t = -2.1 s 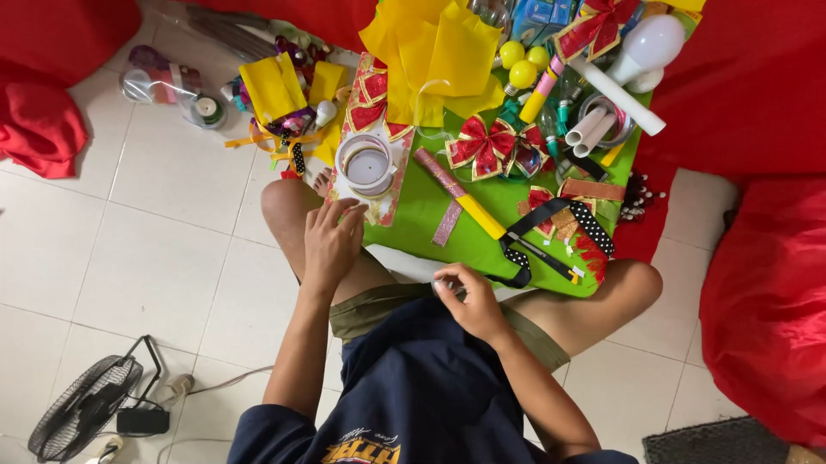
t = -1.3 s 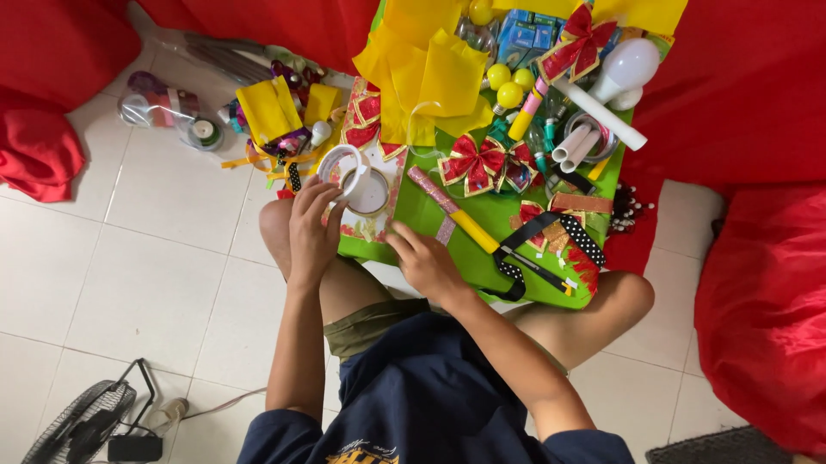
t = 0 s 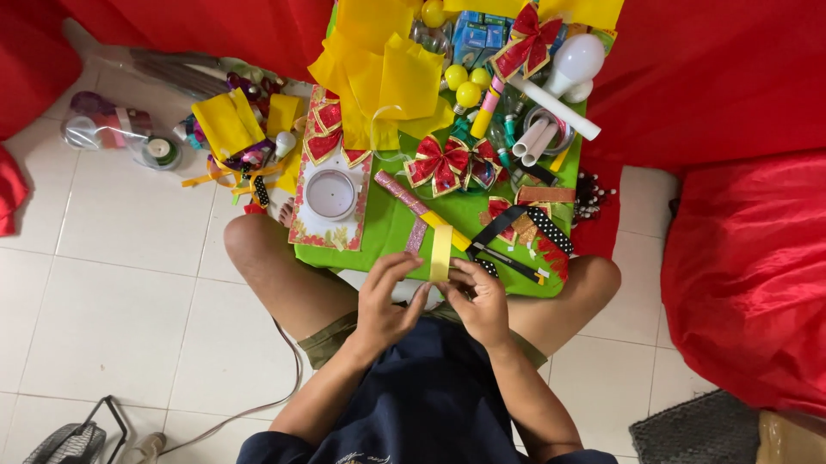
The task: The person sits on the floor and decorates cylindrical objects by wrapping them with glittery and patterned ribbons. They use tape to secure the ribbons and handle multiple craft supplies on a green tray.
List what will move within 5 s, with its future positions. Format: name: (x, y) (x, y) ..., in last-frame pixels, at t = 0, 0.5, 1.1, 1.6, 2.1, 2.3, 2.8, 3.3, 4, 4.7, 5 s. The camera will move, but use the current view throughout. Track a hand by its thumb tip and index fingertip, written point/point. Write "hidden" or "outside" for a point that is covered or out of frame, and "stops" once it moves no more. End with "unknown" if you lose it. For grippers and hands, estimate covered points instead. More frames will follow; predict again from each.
yellow tape roll: (441, 254) (450, 266) (453, 271) stops
left hand: (430, 282)/(424, 259) (436, 283)/(436, 284) (438, 283)/(440, 283) (433, 284)/(435, 285) (436, 287)/(441, 286) (435, 288)/(438, 284) (438, 281)/(436, 280) (439, 283)/(439, 282) (436, 274)/(436, 276) (434, 272)/(436, 272) (444, 278)/(441, 270)
right hand: (435, 286)/(444, 259) (457, 291)/(452, 270) (464, 291)/(454, 269) (459, 291)/(450, 270) (458, 290)/(454, 267) (457, 291)/(454, 267) (456, 292)/(455, 269) (458, 290)/(454, 265) (452, 292)/(449, 266) stops

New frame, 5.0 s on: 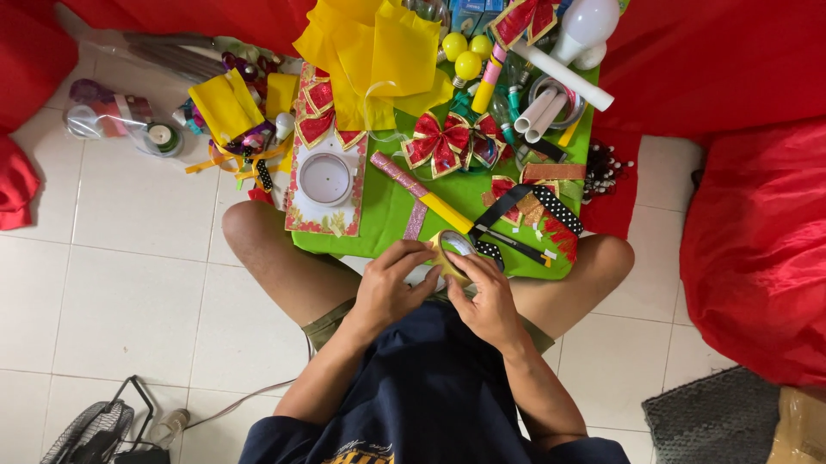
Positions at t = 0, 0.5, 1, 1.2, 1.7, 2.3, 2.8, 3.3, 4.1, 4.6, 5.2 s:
yellow tape roll: (453, 255) (451, 258) (461, 285) (463, 302) (426, 250) (402, 230) (405, 217) (382, 213) (406, 222) stops
black and yellow utility knife: (514, 244) (514, 244) (514, 244) (514, 244) (510, 240) (589, 238) (489, 254) (489, 258) (449, 269) (442, 268) (440, 265)
left hand: (441, 265)/(437, 257) (433, 257)/(434, 256) (438, 279)/(450, 264) (441, 311)/(461, 287) (422, 282)/(423, 259) (408, 262)/(401, 238) (388, 237)/(403, 230) (363, 228)/(381, 226) (412, 251)/(409, 244) (411, 256)/(407, 247) (407, 255)/(405, 251)
right hand: (447, 277)/(446, 252) (449, 279)/(446, 254) (465, 295)/(449, 276) (470, 305)/(453, 295) (521, 257)/(523, 238) (579, 260)/(585, 239) (495, 279)/(481, 259) (505, 273)/(484, 255) (462, 279)/(458, 263) stops

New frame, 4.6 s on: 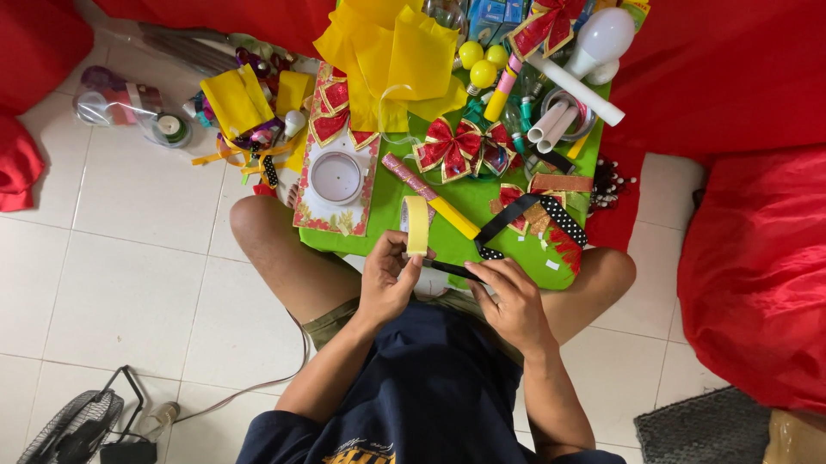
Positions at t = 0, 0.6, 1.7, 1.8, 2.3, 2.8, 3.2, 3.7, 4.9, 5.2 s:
yellow tape roll: (414, 226) (414, 227) (416, 225) (418, 225) (413, 224) (417, 226) (417, 224) (391, 206) (379, 222) (379, 222)
black and yellow utility knife: (453, 269) (451, 266) (449, 267) (450, 267) (449, 266) (451, 266) (454, 268) (543, 245) (514, 247) (514, 247)
small strip of yellow tape: hidden hidden hidden hidden hidden hidden hidden hidden (412, 260) (429, 272)
left hand: (420, 256)/(417, 247) (416, 255)/(415, 251) (417, 257)/(412, 253) (418, 257)/(415, 253) (414, 258)/(410, 253) (417, 259)/(413, 254) (415, 257)/(410, 253) (390, 237)/(388, 223) (411, 267)/(415, 236) (426, 276)/(436, 249)
right hand: (467, 280)/(464, 264) (469, 277)/(465, 262) (471, 277)/(469, 265) (471, 276)/(468, 264) (471, 276)/(468, 264) (473, 276)/(470, 263) (475, 279)/(475, 266) (535, 256)/(551, 245) (464, 281)/(467, 269) (442, 278)/(432, 279)

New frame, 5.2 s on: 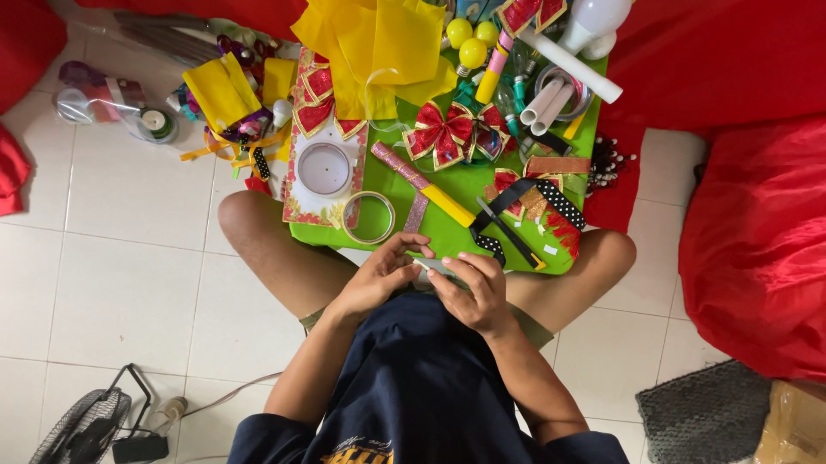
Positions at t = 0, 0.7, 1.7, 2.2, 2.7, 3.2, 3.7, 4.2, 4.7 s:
yellow tube with pink glitter ribbon: (423, 184) (423, 184) (423, 184) (421, 184) (421, 182) (438, 199) (446, 223) (447, 225) (446, 239)
small strip of yellow tape: (422, 264) (441, 251) (463, 197) (472, 172) (489, 168) (520, 196) (535, 226) (518, 240) (527, 231)
left hand: (420, 268)/(429, 239) (420, 272)/(421, 240) (360, 218)/(364, 210) (417, 182)/(424, 180) (418, 176)/(422, 178) (428, 199)/(435, 195) (421, 236)/(446, 217) (421, 241)/(446, 217) (432, 247)/(451, 235)
right hand: (436, 270)/(425, 272) (449, 254)/(449, 256) (418, 236)/(414, 209) (434, 211)/(469, 175) (449, 206)/(489, 175) (471, 235)/(521, 199) (491, 270)/(538, 231) (491, 280)/(518, 245) (498, 270)/(529, 239)

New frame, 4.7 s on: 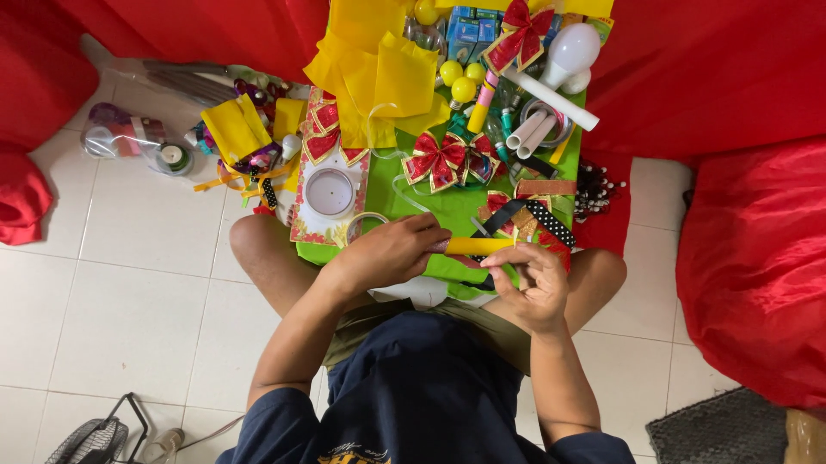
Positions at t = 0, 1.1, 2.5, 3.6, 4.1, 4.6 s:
yellow tube with pink glitter ribbon: (441, 245) (440, 244) (447, 255) (448, 257) (445, 255) (459, 233)
small strip of yellow tape: (515, 235) (506, 220) (489, 224) (474, 221) (466, 227) (487, 215)
left hand: (429, 254)/(446, 243) (428, 254)/(449, 239) (435, 261)/(451, 255) (455, 261)/(449, 260) (454, 255)/(450, 259) (410, 247)/(406, 237)
right hand: (491, 273)/(517, 241) (483, 267)/(511, 228) (483, 254)/(494, 233) (474, 255)/(480, 224) (470, 264)/(473, 235) (482, 256)/(495, 223)

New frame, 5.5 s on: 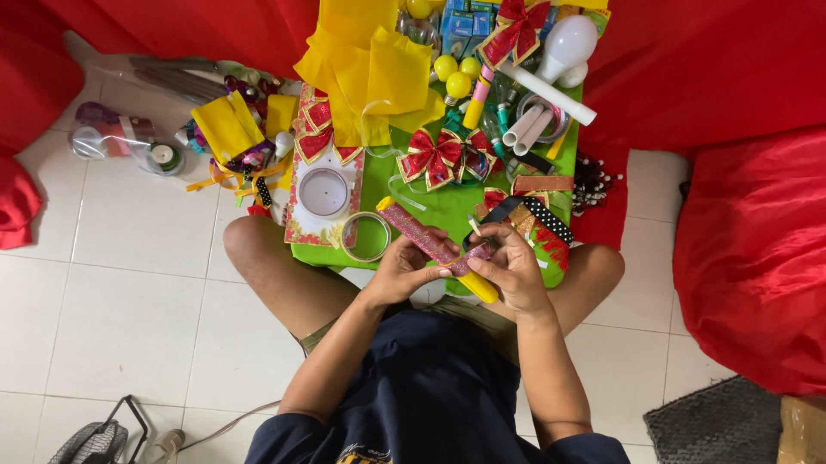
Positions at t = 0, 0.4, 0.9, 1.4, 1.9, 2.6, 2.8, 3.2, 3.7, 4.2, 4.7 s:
yellow tube with pink glitter ribbon: (438, 250) (434, 250) (427, 248) (425, 250) (421, 247) (419, 252) (416, 253) (410, 257) stops
small strip of yellow tape: (474, 226) (470, 227) (464, 228) (470, 213) (477, 221) (464, 255) (459, 265) (451, 286) (444, 281) (446, 274) (445, 272)
left hand: (450, 276)/(446, 235) (448, 276)/(443, 239) (451, 274)/(437, 233) (447, 275)/(437, 234) (444, 264)/(436, 231) (445, 264)/(432, 241) (444, 265)/(430, 245) (439, 280)/(430, 255) (437, 278)/(435, 257) stops
right hand: (472, 264)/(483, 235) (467, 263)/(479, 235) (459, 265)/(472, 237) (458, 269)/(474, 220) (450, 271)/(492, 227) (439, 276)/(467, 255) (455, 287)/(473, 251) (463, 289)/(466, 283) (450, 284)/(456, 280) stops

